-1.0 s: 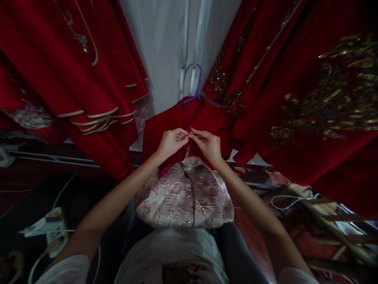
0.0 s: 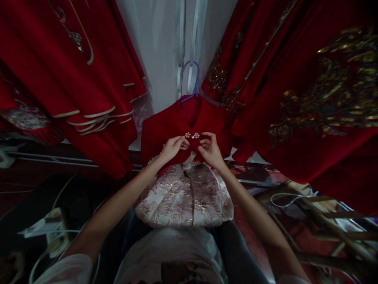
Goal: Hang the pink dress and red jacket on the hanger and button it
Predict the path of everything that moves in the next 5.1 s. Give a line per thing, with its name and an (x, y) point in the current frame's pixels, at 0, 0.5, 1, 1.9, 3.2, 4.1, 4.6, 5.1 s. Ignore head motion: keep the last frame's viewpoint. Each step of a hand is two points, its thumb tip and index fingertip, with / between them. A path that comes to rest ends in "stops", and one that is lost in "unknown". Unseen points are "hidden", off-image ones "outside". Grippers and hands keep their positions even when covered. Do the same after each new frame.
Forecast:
left hand: (187, 136)/(189, 142) (190, 156)/(191, 156) (177, 147)/(177, 147) (170, 150)/(166, 146) (167, 164)/(166, 160) (167, 163)/(166, 161) (165, 163)/(164, 159) (168, 164)/(168, 163)
right hand: (197, 147)/(202, 134) (197, 149)/(196, 144) (184, 154)/(185, 149) (172, 148)/(172, 145) (180, 164)/(181, 163) (169, 160)/(171, 160) (175, 160)/(175, 158) (174, 164)/(173, 161)

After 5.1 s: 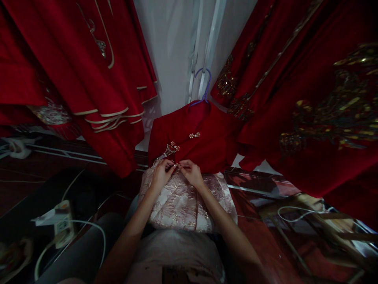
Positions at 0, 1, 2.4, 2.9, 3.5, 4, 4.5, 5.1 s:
red jacket: (193, 138) (193, 138) (197, 138) (201, 138) (204, 140) (200, 127) (202, 126) (165, 152)
pink brocade dress: (187, 201) (187, 201) (187, 201) (187, 201) (187, 201) (187, 201) (195, 187) (195, 186)
left hand: (174, 166)/(174, 165) (174, 154)/(175, 154) (181, 148)/(181, 148) (200, 140)/(199, 137) (200, 138)/(200, 136) unknown
right hand: (180, 166)/(179, 163) (186, 174)/(185, 171) (194, 177)/(191, 174) (210, 187)/(203, 183) (204, 132)/(203, 121) (217, 121)/(229, 120) (231, 127)/(240, 131) (254, 130)/(251, 129)

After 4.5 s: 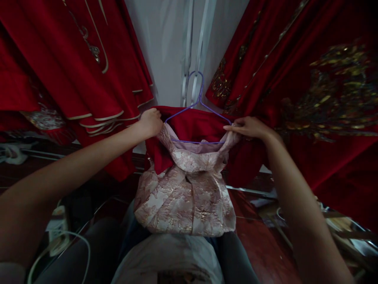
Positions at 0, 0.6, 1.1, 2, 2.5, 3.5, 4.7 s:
red jacket: (192, 129) (154, 155) (154, 155) (154, 155) (154, 155) (154, 155) (164, 143)
pink brocade dress: (187, 189) (188, 187) (186, 191) (186, 189) (185, 189) (183, 188) (180, 195)
left hand: (165, 124)/(162, 125) (155, 126)/(157, 127) (180, 144)/(179, 147) (190, 152)/(190, 155) (153, 128)/(154, 130) (154, 129)/(156, 131) (174, 120)/(175, 122)
right hand: (225, 128)/(234, 132) (247, 130)/(244, 130) (220, 149)/(217, 149) (244, 127)/(242, 127) (229, 120)/(229, 120) (228, 121)/(229, 122) (205, 132)/(207, 133)

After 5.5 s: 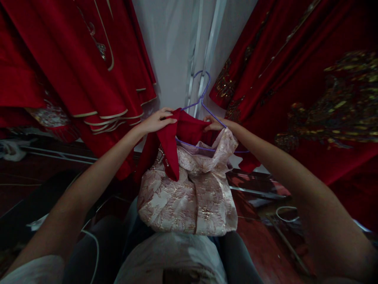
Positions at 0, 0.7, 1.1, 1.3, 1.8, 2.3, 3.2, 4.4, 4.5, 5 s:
red jacket: (174, 136) (188, 135) (192, 137) (193, 138) (196, 140) stops
left hand: (177, 121)/(178, 122) (180, 124)/(178, 127) (185, 132)/(182, 129) (183, 131)/(180, 128) (192, 146)/(195, 139) (191, 146)/(192, 146) (193, 146)/(192, 148) (194, 142)/(191, 142) (195, 143)/(192, 141) (190, 146)/(193, 150)
right hand: (205, 130)/(204, 126) (262, 134)/(261, 129) (215, 131)/(218, 128) (193, 137)/(195, 135) (196, 144)/(202, 137) (197, 148)/(199, 142) (198, 144)/(197, 136) (198, 140)/(196, 133) (198, 140)/(196, 133) (209, 160)/(208, 143)

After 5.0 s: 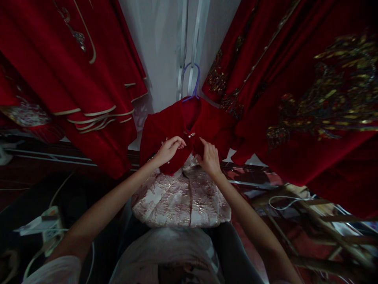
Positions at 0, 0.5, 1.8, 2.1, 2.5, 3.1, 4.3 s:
left hand: (181, 142)/(185, 146) (195, 156)/(195, 147) (177, 153)/(177, 155) (166, 143)/(160, 141) (166, 143)/(167, 141) (168, 145)/(168, 141) (168, 162)/(169, 160)
right hand: (202, 155)/(200, 138) (206, 150)/(203, 148) (182, 158)/(189, 157) (181, 169)/(188, 160) (170, 146)/(177, 140) (172, 142)/(170, 141) (175, 165)/(179, 162)

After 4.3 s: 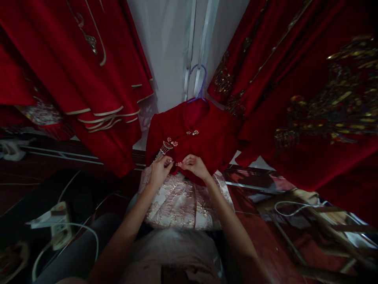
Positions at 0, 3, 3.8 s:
left hand: (173, 162)/(174, 161) (88, 158)/(99, 159) (71, 159)/(90, 155)
right hand: (179, 165)/(183, 163) (98, 174)/(108, 163) (95, 184)/(104, 159)

